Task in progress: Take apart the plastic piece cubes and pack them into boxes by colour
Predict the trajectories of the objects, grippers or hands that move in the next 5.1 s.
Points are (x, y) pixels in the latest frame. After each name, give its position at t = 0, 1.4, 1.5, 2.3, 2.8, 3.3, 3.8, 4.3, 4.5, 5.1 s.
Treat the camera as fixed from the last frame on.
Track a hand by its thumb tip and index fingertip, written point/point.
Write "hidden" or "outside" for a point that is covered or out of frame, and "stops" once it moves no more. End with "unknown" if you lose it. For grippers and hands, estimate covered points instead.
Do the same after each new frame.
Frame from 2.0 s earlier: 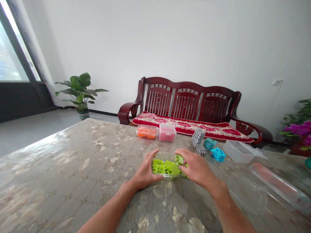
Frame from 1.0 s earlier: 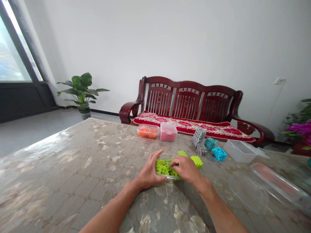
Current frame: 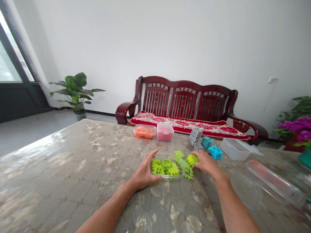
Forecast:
solid green plastic piece: (192, 159) (174, 169) stops
green plastic frame piece: hidden hidden hidden hidden hidden (193, 161) (191, 154) (163, 165) (158, 167) (157, 167)
right hand: (196, 164)/(191, 154) (182, 168)/(175, 170) (182, 169)/(175, 170) (183, 168)/(176, 170) (184, 159)/(177, 158) (198, 166)/(189, 155) (192, 160)/(188, 149) (166, 171)/(162, 160) (164, 169)/(159, 165) (191, 160)/(185, 152)

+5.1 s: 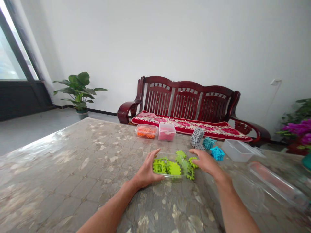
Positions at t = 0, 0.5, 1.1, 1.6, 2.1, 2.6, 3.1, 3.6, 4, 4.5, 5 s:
green plastic frame piece: (193, 161) (195, 160) (164, 163) (158, 161) (157, 163) (159, 161) stops
solid green plastic piece: hidden hidden (194, 162) (194, 162) (194, 162) (194, 162) (194, 160) (175, 164) (173, 167) (170, 165) (170, 165)
right hand: (193, 160)/(187, 153) (196, 166)/(192, 156) (169, 167)/(164, 157) (163, 167)/(163, 171) (162, 167)/(158, 166) (200, 166)/(191, 155) (194, 163)/(191, 157) (175, 167)/(172, 158) (179, 160)/(174, 157) (185, 159)/(179, 150) (191, 162)/(181, 153)

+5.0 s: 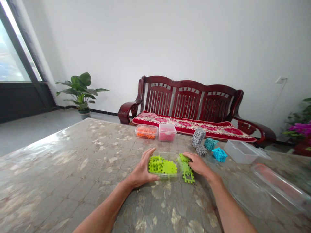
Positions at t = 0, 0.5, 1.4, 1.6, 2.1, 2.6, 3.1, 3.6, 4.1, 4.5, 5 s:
solid green plastic piece: (184, 157) (183, 157) (169, 161) (169, 166) (168, 167) (169, 166) (169, 166) (169, 166) hidden hidden hidden
solid green plastic piece: hidden hidden hidden hidden hidden (183, 159) (185, 160) (183, 153) (170, 161) (169, 163) (170, 165)
right hand: (192, 163)/(182, 154) (187, 163)/(182, 154) (179, 164)/(170, 158) (178, 164)/(170, 161) (174, 163)/(169, 164) (190, 166)/(183, 158) (189, 166)/(180, 157) (184, 159)/(183, 149) (175, 164)/(169, 159) (174, 163)/(170, 164) (182, 159)/(180, 159)

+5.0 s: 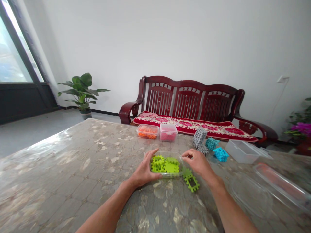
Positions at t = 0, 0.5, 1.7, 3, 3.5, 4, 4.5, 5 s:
clear plastic lid: (253, 195) (253, 195) (253, 195) (253, 195) (253, 195) (253, 195) (255, 197) (214, 169)
pale green plastic piece: (188, 174) (185, 173) (174, 163) (174, 167) stops
green plastic frame piece: (192, 184) (192, 184) hidden (192, 161) (160, 166) stops
right hand: (184, 159)/(182, 159) (183, 178)/(184, 167) (174, 169)/(169, 166) (193, 167)/(187, 154) (165, 166)/(158, 161) (176, 160)/(170, 157) (229, 192)/(228, 183) (218, 184)/(209, 174)

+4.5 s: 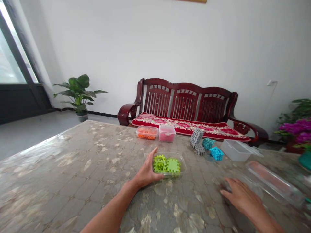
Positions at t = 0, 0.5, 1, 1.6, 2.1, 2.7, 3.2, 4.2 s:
clear plastic lid: (245, 190) (209, 166) (170, 161) (168, 161) (167, 162) (167, 163) (169, 164) (172, 165)
left hand: (164, 176)/(157, 148) (164, 176)/(157, 148) (159, 167)/(152, 146) (158, 163)/(156, 149) (156, 161)/(157, 154) (154, 168)/(160, 155) (160, 164)/(160, 153) (165, 169)/(163, 155)
right hand: (224, 188)/(222, 179) (213, 180)/(205, 171) (192, 177)/(179, 178) (178, 162)/(176, 152) (174, 158)/(168, 150) (169, 154)/(166, 150) (169, 154)/(166, 151) (187, 152)/(177, 151)

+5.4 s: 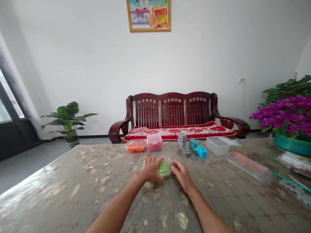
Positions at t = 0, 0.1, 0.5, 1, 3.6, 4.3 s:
clear plastic box with green pieces: (160, 168) (162, 168) (171, 170) (169, 169) (285, 207) (285, 207)
clear plastic lid: (160, 163) (161, 163) (171, 165) (169, 165) (288, 200) (288, 200)
empty clear oblong box: (248, 166) (248, 166) (248, 166) (248, 166) (237, 165) (203, 171)
left hand: (161, 182)/(162, 158) (162, 181)/(164, 159) (173, 184)/(172, 159) (156, 167)/(153, 159) (161, 174)/(162, 172) (159, 175)/(161, 172)
right hand: (171, 166)/(170, 161) (171, 167)/(170, 160) (178, 169)/(176, 159) (181, 163)/(178, 159) (213, 165)/(214, 160) (205, 180)/(196, 175)

